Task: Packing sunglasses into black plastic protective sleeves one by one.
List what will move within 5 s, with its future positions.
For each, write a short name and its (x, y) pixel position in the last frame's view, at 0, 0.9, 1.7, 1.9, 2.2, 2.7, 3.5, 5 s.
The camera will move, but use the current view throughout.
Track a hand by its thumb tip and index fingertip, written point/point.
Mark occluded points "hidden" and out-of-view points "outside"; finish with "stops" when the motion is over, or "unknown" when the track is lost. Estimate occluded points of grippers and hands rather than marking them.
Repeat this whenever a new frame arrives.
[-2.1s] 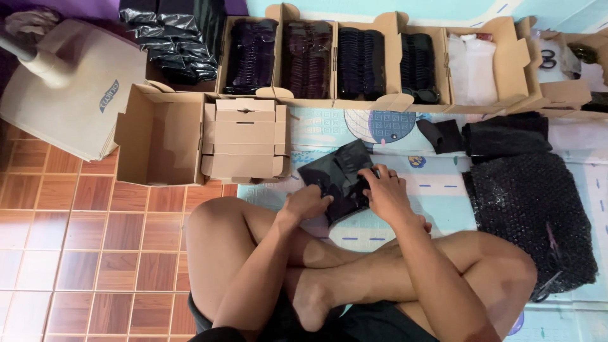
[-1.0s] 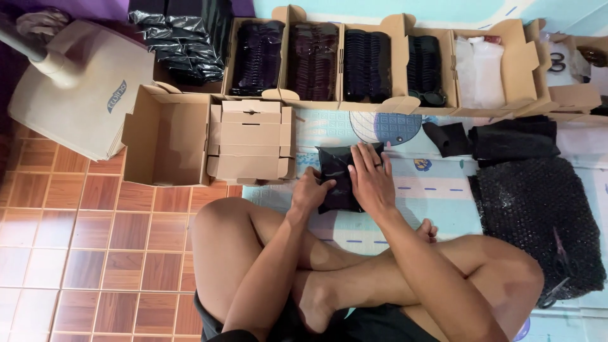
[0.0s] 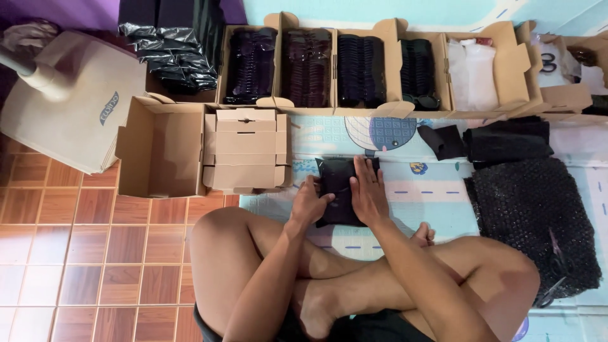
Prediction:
left hand: (334, 197)/(319, 183) (338, 198)/(321, 182) (319, 182)/(312, 185) (324, 184)/(317, 188) (344, 196)/(326, 203) (349, 201)/(329, 201) (340, 198)/(319, 196) (339, 182)/(336, 161)

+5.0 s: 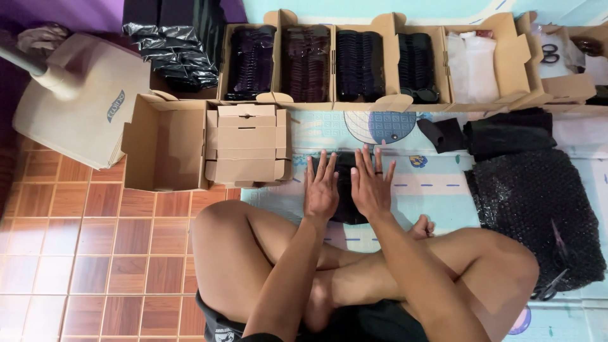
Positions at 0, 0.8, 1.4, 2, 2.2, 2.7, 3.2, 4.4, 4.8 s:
left hand: (336, 173)/(333, 153) (338, 171)/(334, 151) (318, 174)/(313, 188) (333, 189)/(314, 186) (331, 189)/(314, 185) (338, 180)/(312, 179) (351, 179)/(351, 161) (335, 165)/(331, 148) (336, 165)/(332, 149)
right hand: (352, 169)/(356, 149) (341, 176)/(343, 155) (343, 175)/(343, 154) (343, 177)/(342, 155) (343, 177)/(343, 156) (343, 178)/(344, 158) (344, 187)/(345, 162) (340, 178)/(341, 157) (341, 179)/(343, 158)

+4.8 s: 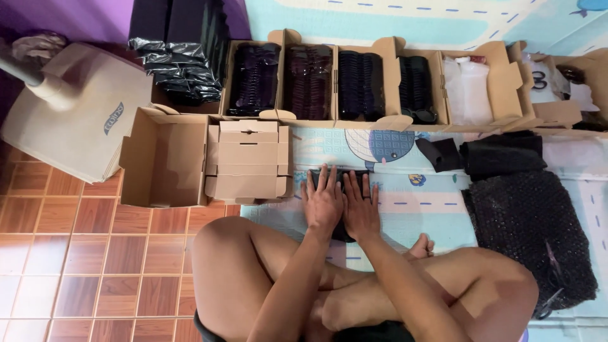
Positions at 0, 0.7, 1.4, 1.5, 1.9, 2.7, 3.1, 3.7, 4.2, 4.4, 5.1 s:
left hand: (339, 184)/(335, 167) (334, 203)/(311, 203) (328, 209)/(311, 204) (328, 208)/(310, 204) (333, 204)/(312, 207) (318, 209)/(307, 209) (321, 219)/(316, 214) (327, 240)/(337, 215) (317, 225)/(332, 204) (318, 224)/(330, 200) (334, 194)/(318, 181)
right hand: (343, 197)/(345, 176) (342, 197)/(343, 176) (369, 182)/(377, 166) (382, 187)/(384, 181) (349, 219)/(344, 201) (347, 229)/(341, 211) (359, 232)/(352, 209) (371, 229)/(361, 213) (368, 225)/(361, 206) (365, 225)/(361, 203) (359, 197)/(366, 179)

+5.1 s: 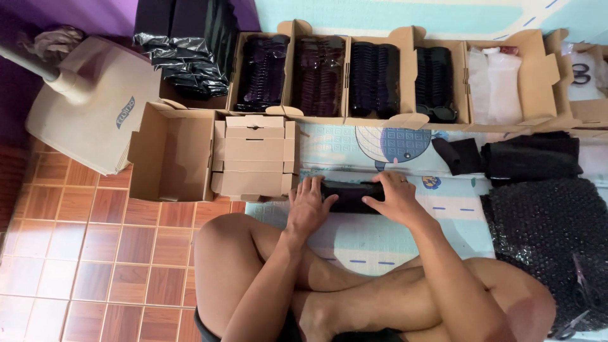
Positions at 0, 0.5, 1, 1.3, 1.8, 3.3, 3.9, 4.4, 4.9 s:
black plastic sleeve with sunglasses: (352, 197) (354, 196) (364, 229) (341, 218) (352, 212) (361, 220) (327, 191) (331, 192) (351, 209)
left hand: (338, 196)/(323, 182) (336, 209)/(344, 190) (352, 243)/(352, 220) (363, 218)/(359, 217) (373, 223)/(350, 205) (383, 230)/(370, 217) (342, 181)/(333, 188) (343, 182)/(335, 187) (371, 211)/(354, 202)
right hand: (366, 199)/(374, 181) (368, 211)/(363, 185) (374, 202)/(359, 214) (391, 188)/(367, 182) (372, 187)/(379, 182) (393, 173)/(389, 183) (350, 212)/(357, 221) (356, 206)/(359, 213) (370, 188)/(373, 186)

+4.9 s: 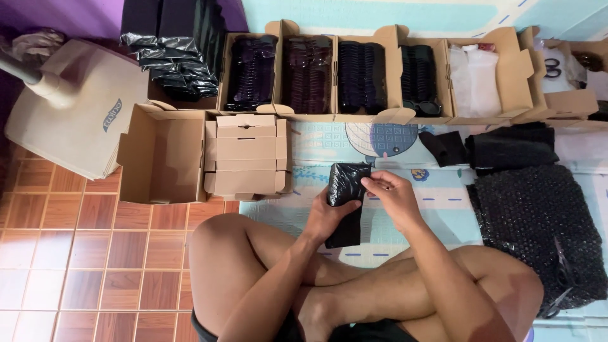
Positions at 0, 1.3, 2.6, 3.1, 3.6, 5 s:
black plastic sleeve with sunglasses: (346, 202) (351, 212) (333, 194) (339, 179) (343, 193) (338, 193)
left hand: (365, 203)/(349, 196) (371, 215)/(356, 199) (352, 188)/(337, 188) (315, 173)/(330, 176) (334, 164)/(325, 166) (356, 203)/(348, 197)
right hand: (363, 181)/(366, 179) (373, 165)/(374, 167) (351, 190)/(350, 185) (335, 206)/(354, 176) (350, 216)/(346, 181) (347, 195)/(358, 167)

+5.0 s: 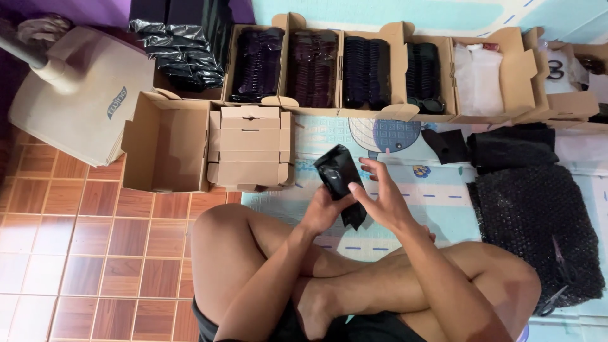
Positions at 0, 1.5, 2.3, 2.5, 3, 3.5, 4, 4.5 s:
black plastic sleeve with sunglasses: (342, 185) (328, 161) (311, 161) (317, 160) (355, 189) (360, 180) (361, 182) (364, 193)
left hand: (360, 195)/(351, 190) (333, 166)/(328, 163) (323, 165)/(309, 161) (327, 166)/(315, 158) (354, 217)/(352, 183) (358, 204)/(351, 171) (353, 201)/(350, 177) (353, 215)/(351, 203)
right hand: (350, 187)/(362, 160) (369, 177)/(367, 174) (342, 196)/(343, 200) (349, 193)/(347, 195) (392, 176)/(389, 166) (365, 196)/(366, 173) (386, 166)/(382, 164) (399, 162)/(394, 155)

